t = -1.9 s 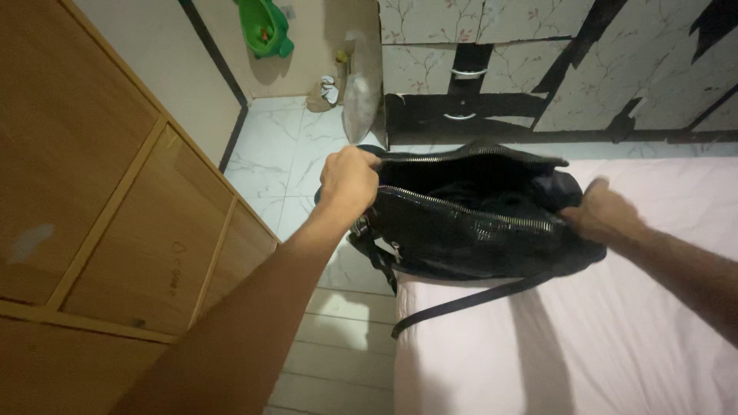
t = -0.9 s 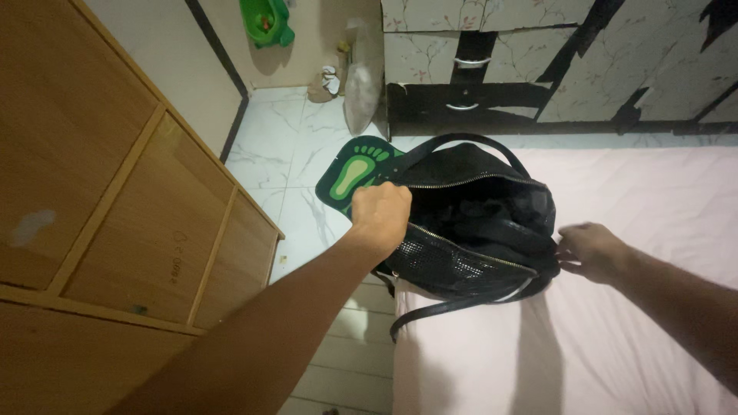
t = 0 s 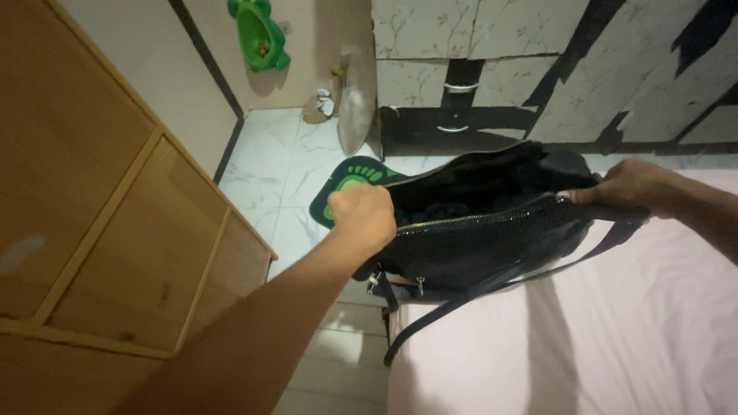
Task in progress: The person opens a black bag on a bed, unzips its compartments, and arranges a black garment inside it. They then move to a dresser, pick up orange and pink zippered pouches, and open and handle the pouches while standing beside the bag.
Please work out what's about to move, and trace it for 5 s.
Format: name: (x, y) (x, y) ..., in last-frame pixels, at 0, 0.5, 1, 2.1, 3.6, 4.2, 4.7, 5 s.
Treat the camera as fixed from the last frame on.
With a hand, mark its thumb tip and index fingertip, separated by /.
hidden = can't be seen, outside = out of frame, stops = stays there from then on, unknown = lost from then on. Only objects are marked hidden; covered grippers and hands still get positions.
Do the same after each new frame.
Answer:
black handbag: (484, 219) (504, 217) (489, 240) (483, 249) (503, 268) (486, 258) (487, 270) (479, 257)
left hand: (379, 222)/(377, 216) (426, 231)/(441, 211) (434, 221)/(456, 180) (441, 223)/(443, 209) (525, 243)/(510, 229) (429, 207)/(428, 193) (449, 202)/(449, 186) (423, 166)/(426, 159)
right hand: (566, 197)/(602, 205) (602, 167)/(622, 165) (561, 216)/(575, 206) (541, 220)/(562, 208) (567, 194)/(555, 181) (574, 202)/(567, 193) (531, 245)/(525, 227) (540, 314)/(538, 310)

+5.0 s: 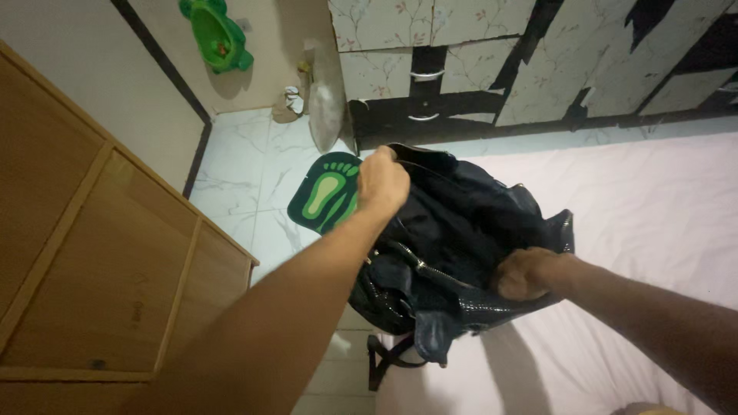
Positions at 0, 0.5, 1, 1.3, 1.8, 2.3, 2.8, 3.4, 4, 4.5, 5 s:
black handbag: (455, 248) (470, 272) (480, 264) (466, 258) (449, 259) (451, 267) (466, 260) (455, 267) (470, 261) (456, 263) (454, 263)
left hand: (392, 165)/(394, 158) (462, 205)/(442, 164) (458, 224)/(430, 165) (437, 194)/(427, 162) (414, 224)/(413, 165) (406, 221)/(423, 177) (421, 224)/(444, 169) (401, 227)/(419, 173) (409, 236)/(428, 177) (409, 243)/(423, 179) (400, 231)/(422, 187)
right hand: (519, 296)/(518, 293) (460, 274)/(446, 251) (468, 280)/(452, 253) (476, 245)/(469, 243) (493, 256)/(485, 261) (431, 236)/(418, 236) (394, 269)/(386, 277) (445, 246)/(453, 239) (471, 242)/(478, 228) (441, 323)/(427, 327) (484, 255)/(478, 246)

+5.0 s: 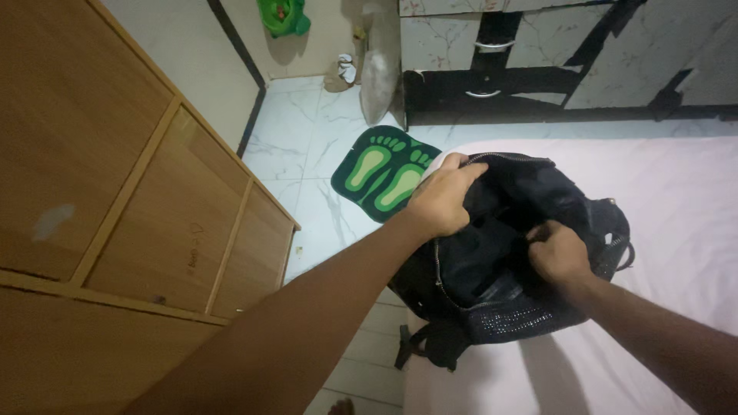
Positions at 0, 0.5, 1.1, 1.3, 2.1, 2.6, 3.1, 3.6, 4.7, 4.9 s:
black handbag: (505, 251) (516, 251) (514, 251) (509, 246) (500, 242) (496, 240) (490, 242) (498, 239) (490, 252) (492, 250)
left hand: (455, 210)/(484, 167) (475, 224)/(509, 174) (480, 241)/(509, 195) (486, 235)/(504, 182) (485, 280)/(476, 259) (480, 270)/(484, 262) (531, 196)/(554, 177) (545, 203)/(547, 189) (488, 259)/(481, 238) (500, 259)/(482, 250)
right hand: (538, 247)/(531, 237) (532, 253)/(534, 239) (533, 228)/(528, 222) (536, 213)/(544, 197) (577, 179)/(575, 175) (583, 192)/(581, 182) (572, 191)/(561, 178) (575, 196)/(566, 183) (562, 202)/(557, 208) (529, 227)/(523, 227)

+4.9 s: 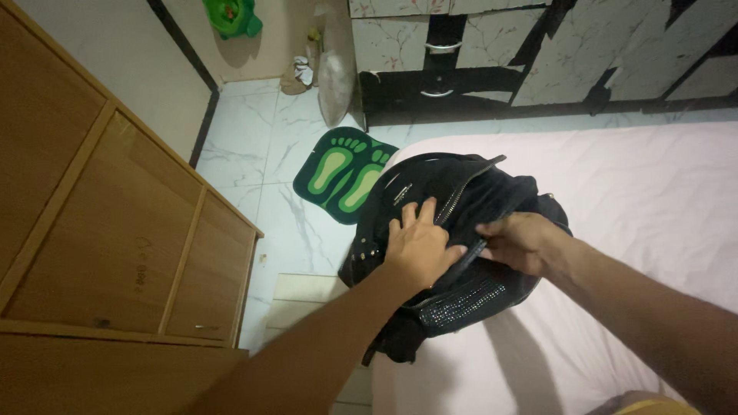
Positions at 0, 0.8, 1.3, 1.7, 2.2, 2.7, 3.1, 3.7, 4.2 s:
black handbag: (450, 244) (450, 243) (460, 244) (459, 241) (457, 242) (457, 242) (451, 239) (451, 233) (490, 184)
left hand: (456, 252)/(440, 245) (448, 200)/(425, 217) (454, 228)/(423, 228) (435, 220)/(419, 214) (435, 207)/(421, 209) (435, 197)/(423, 200) (433, 221)/(420, 195) (468, 282)/(430, 268) (455, 163)/(454, 170)
right hand: (482, 221)/(477, 220) (440, 256)/(470, 269) (450, 229)/(444, 239) (432, 235)/(443, 253) (439, 229)/(436, 242) (428, 263)/(435, 274) (536, 278)/(507, 251) (538, 265)/(536, 262) (609, 105)/(606, 83)

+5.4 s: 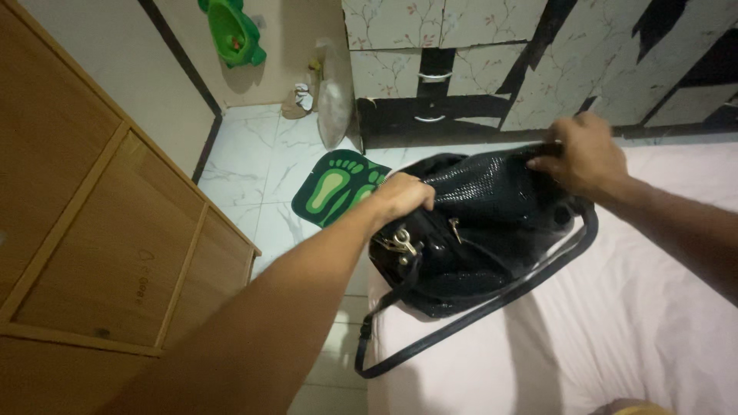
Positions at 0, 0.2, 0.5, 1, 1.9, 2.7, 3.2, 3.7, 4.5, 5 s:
black handbag: (473, 228) (473, 230) (475, 232) (470, 225) (468, 245) (468, 256) (480, 246) (468, 240) (481, 251) (465, 257)
left hand: (432, 200)/(427, 204) (432, 202)/(428, 206) (440, 205)/(436, 210) (442, 222)/(434, 200) (438, 250)/(450, 216) (411, 289)/(443, 261) (428, 231)/(423, 210) (394, 230)/(399, 189) (412, 222)/(420, 191) (378, 157)/(392, 135)
right hand: (534, 167)/(549, 147) (526, 165)/(535, 154) (456, 236)/(475, 241) (488, 220)/(506, 219) (525, 221)/(530, 234) (519, 193)/(521, 195) (550, 157)/(555, 168) (518, 218)/(521, 237) (566, 212)/(580, 197) (457, 147)/(450, 119)

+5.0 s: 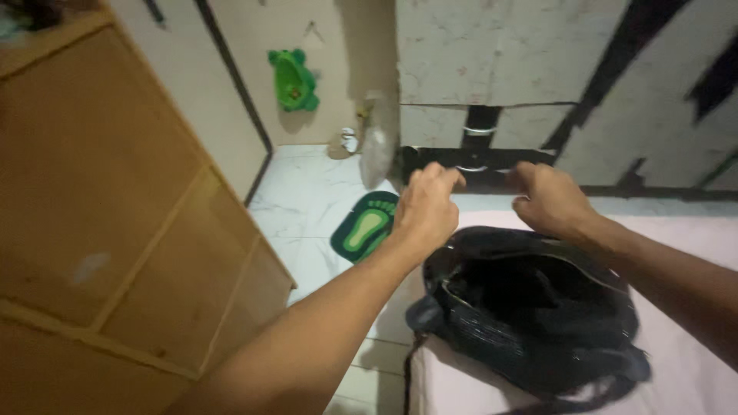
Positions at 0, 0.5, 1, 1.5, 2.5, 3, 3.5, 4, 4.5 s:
left hand: (445, 204)/(461, 186) (240, 140)/(240, 108) outside outside outside outside (55, 75)/(55, 60) outside outside
right hand: (520, 204)/(515, 178) (315, 146)/(299, 118) (42, 126)/(6, 100) outside outside (73, 104)/(76, 94) (103, 94)/(87, 99) (68, 92)/(58, 77) (38, 67)/(39, 63)

